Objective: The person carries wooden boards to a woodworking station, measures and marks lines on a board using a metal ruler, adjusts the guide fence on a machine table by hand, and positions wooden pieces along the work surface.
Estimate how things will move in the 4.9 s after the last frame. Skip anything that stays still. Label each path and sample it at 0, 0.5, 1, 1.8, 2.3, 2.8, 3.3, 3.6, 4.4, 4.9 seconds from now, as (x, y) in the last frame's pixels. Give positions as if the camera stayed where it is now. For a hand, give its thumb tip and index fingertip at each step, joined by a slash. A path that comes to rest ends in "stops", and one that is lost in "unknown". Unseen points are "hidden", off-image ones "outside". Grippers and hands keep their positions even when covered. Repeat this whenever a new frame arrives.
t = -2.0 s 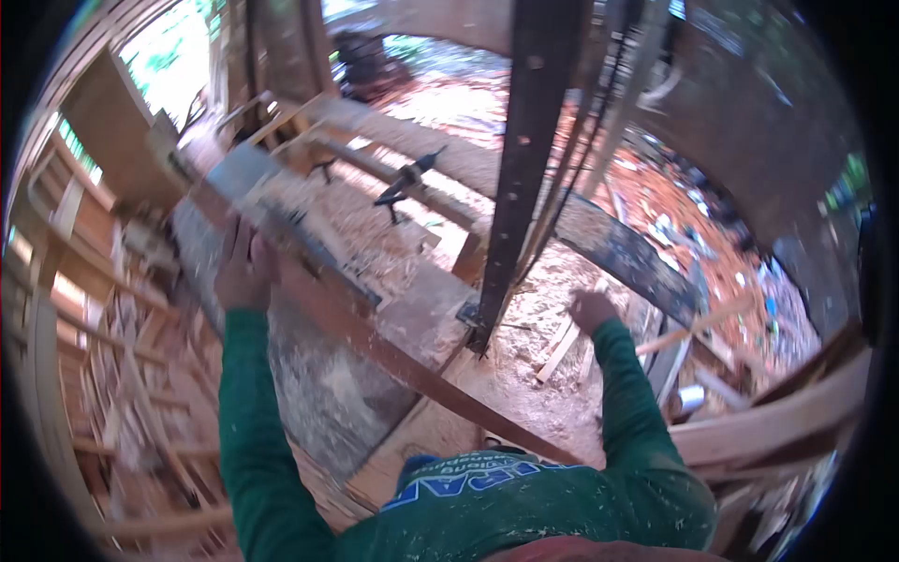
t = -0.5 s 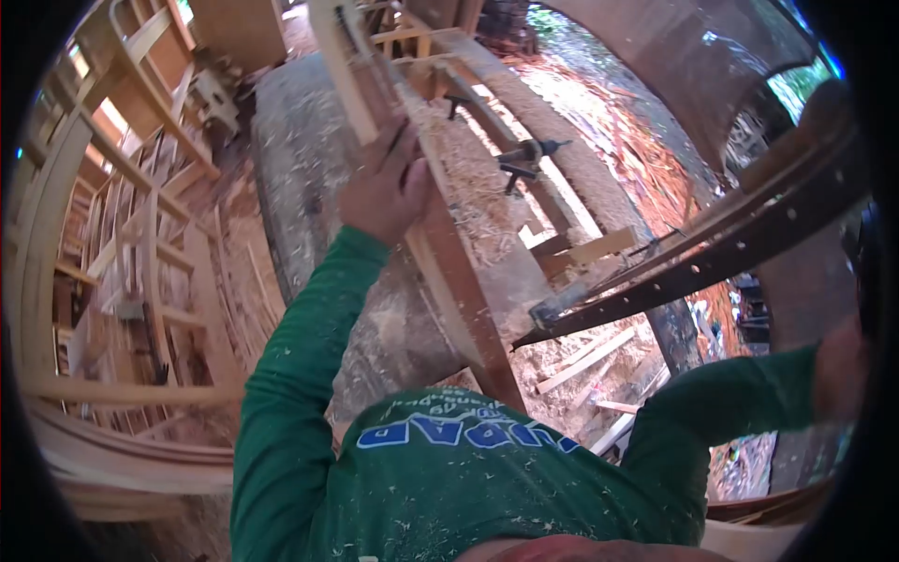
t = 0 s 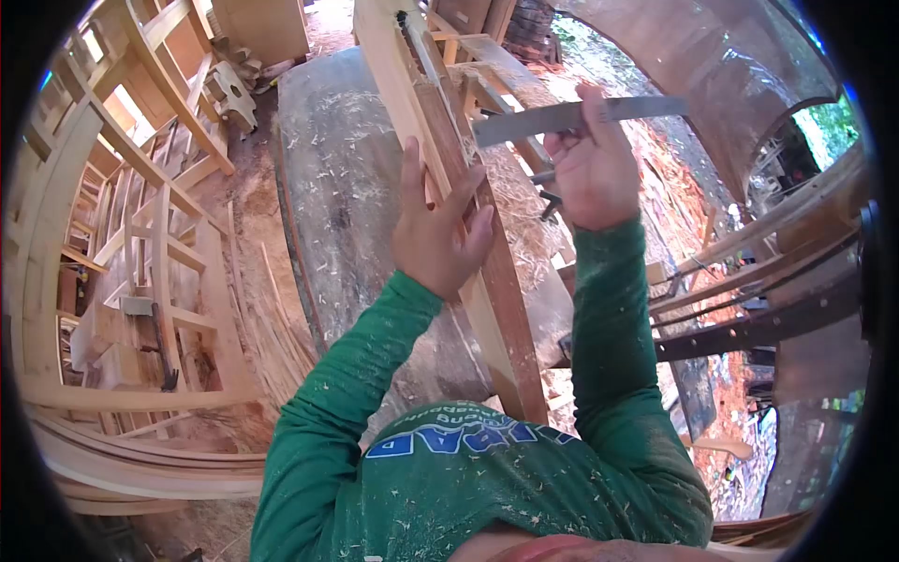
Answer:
long wooden board: (489, 267) (499, 249) (503, 248) (502, 244) (497, 243) (502, 243) (500, 240) (498, 243) stops
metal ruler: (579, 114) (519, 110) (523, 115) (519, 113) (517, 113) (521, 113) (523, 111) (515, 114) stops
right hand: (602, 98)/(575, 90) (522, 100)/(506, 97) (525, 105)/(509, 101) stops

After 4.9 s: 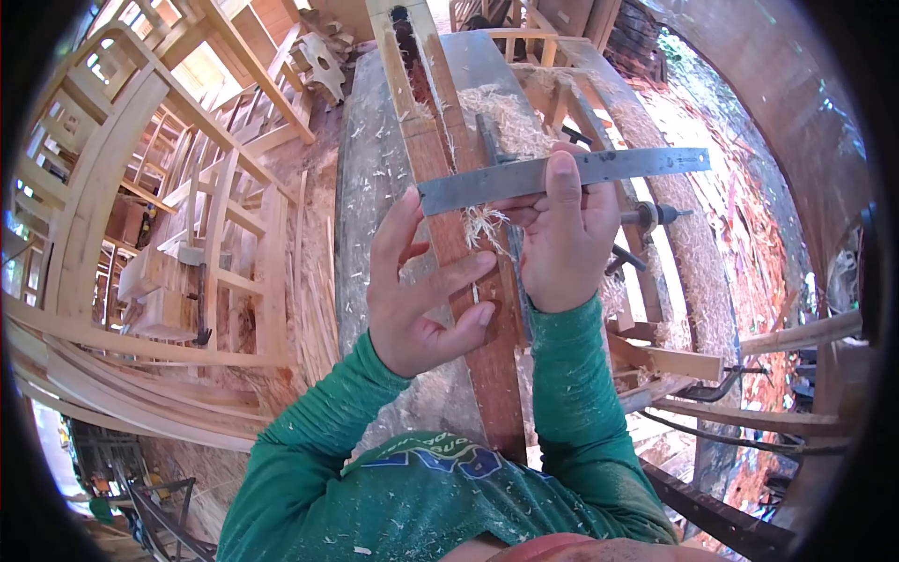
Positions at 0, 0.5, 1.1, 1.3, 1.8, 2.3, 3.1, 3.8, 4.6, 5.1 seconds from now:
long wooden board: (492, 362) (493, 372) (504, 400) (502, 407) (504, 432) (504, 418) (506, 470) (493, 545) (480, 520) (504, 511)
left hand: (482, 307)/(485, 262) (482, 307)/(484, 263) (482, 307)/(483, 253) (476, 300)/(481, 243) (478, 310)/(484, 253) (474, 288)/(471, 236) (495, 376)/(511, 390) (420, 527)/(440, 487) (441, 438)/(457, 425) (489, 453)/(481, 442)
right hand: (568, 157)/(552, 149) (568, 156)/(551, 153) (638, 284)/(666, 192) unknown

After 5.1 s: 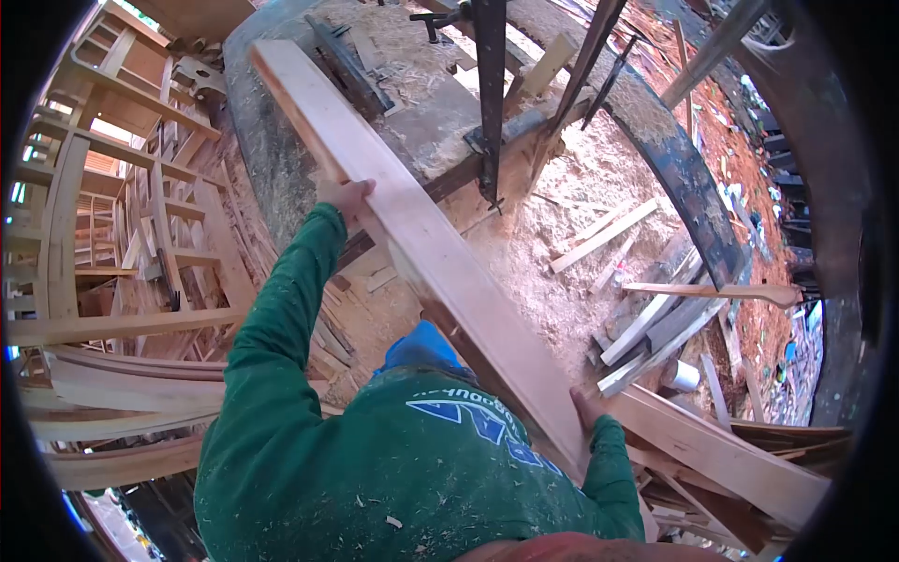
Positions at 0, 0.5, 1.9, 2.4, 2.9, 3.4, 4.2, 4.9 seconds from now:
long wooden board: (442, 267) (451, 260) (468, 258) (463, 253) (450, 231) (440, 196) (417, 155) (389, 157)
left hand: (372, 182)/(368, 185) (388, 135)/(382, 141) (397, 124)/(381, 138) (394, 121)/(373, 131) (378, 99)/(367, 114) (371, 89)/(351, 102) (356, 61)/(330, 75) (337, 56)/(335, 55)
right hand: (573, 389)/(578, 401) (562, 392)/(554, 409) (568, 395)/(564, 408) (566, 387)/(560, 403) (556, 368)/(550, 389) (554, 324)/(553, 349) (532, 292)/(532, 321) (506, 293)/(495, 319)

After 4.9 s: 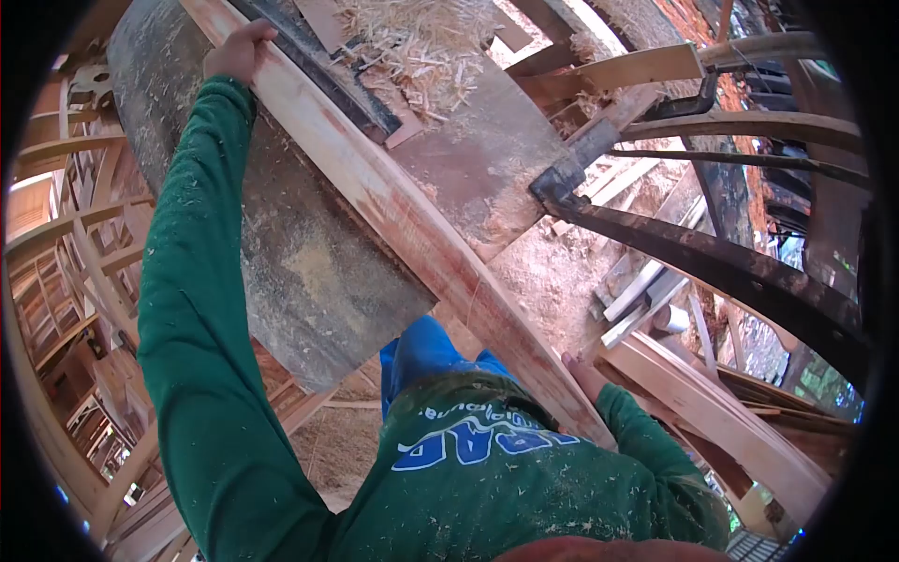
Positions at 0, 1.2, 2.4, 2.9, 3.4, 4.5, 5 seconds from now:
long wooden board: (410, 225) (372, 200) hidden hidden (246, 52) (269, 76) (255, 81)
left hand: (268, 34)/(262, 30) outside unknown
right hand: (565, 357)/(549, 374) (519, 300)/(520, 329) unknown

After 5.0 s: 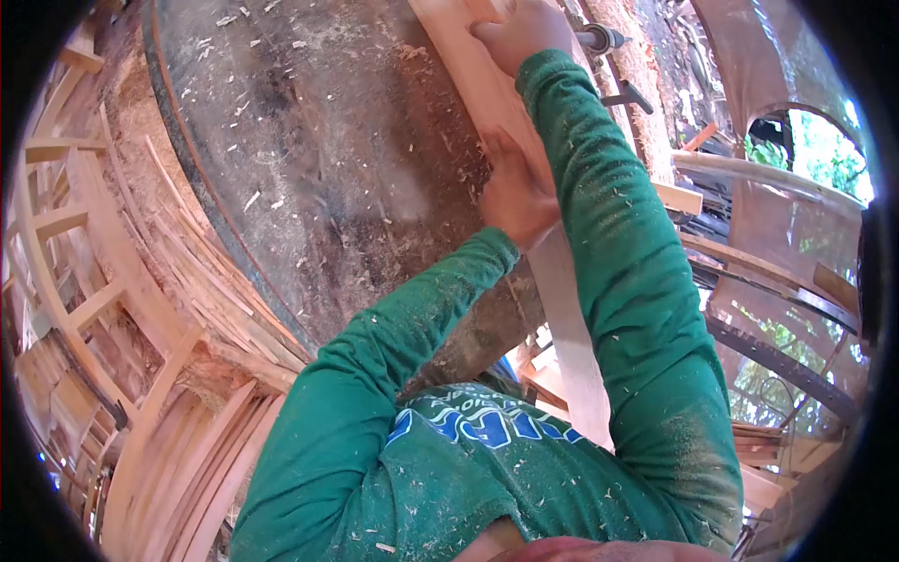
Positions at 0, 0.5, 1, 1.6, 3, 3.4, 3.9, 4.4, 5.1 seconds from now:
long wooden board: (503, 112) (476, 54) (530, 142) (586, 237) hidden (528, 101) (542, 137) (528, 106) (525, 70)
left hand: (568, 184)/(491, 129) (545, 122)/(474, 77) (524, 87)/(494, 85) (539, 68)/(516, 61) unknown
right hand: (485, 24)/(512, 17) outside (559, 113)/(550, 106) (592, 373)/(615, 343) unknown

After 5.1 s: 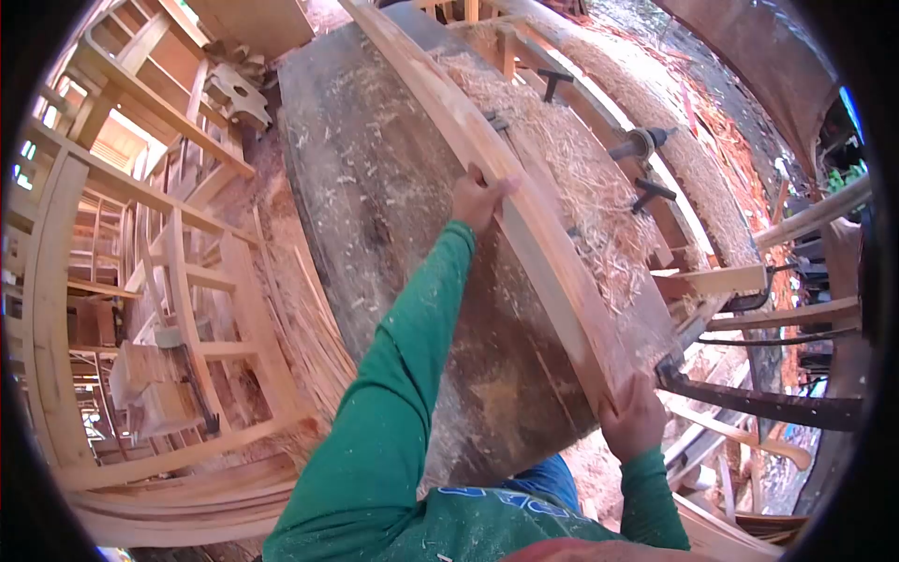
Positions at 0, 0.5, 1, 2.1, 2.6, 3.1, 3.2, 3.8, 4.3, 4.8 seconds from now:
long wooden board: (513, 204) (519, 212) (504, 211) hidden hidden (484, 171) (487, 165) (498, 187) (490, 174) (474, 163)
left hand: (513, 182)/(505, 173) (504, 174)/(491, 175) (479, 137)/(471, 148) unknown
right hand: (603, 400)/(632, 374) (593, 382)/(632, 354) (577, 340)/(612, 309) unknown

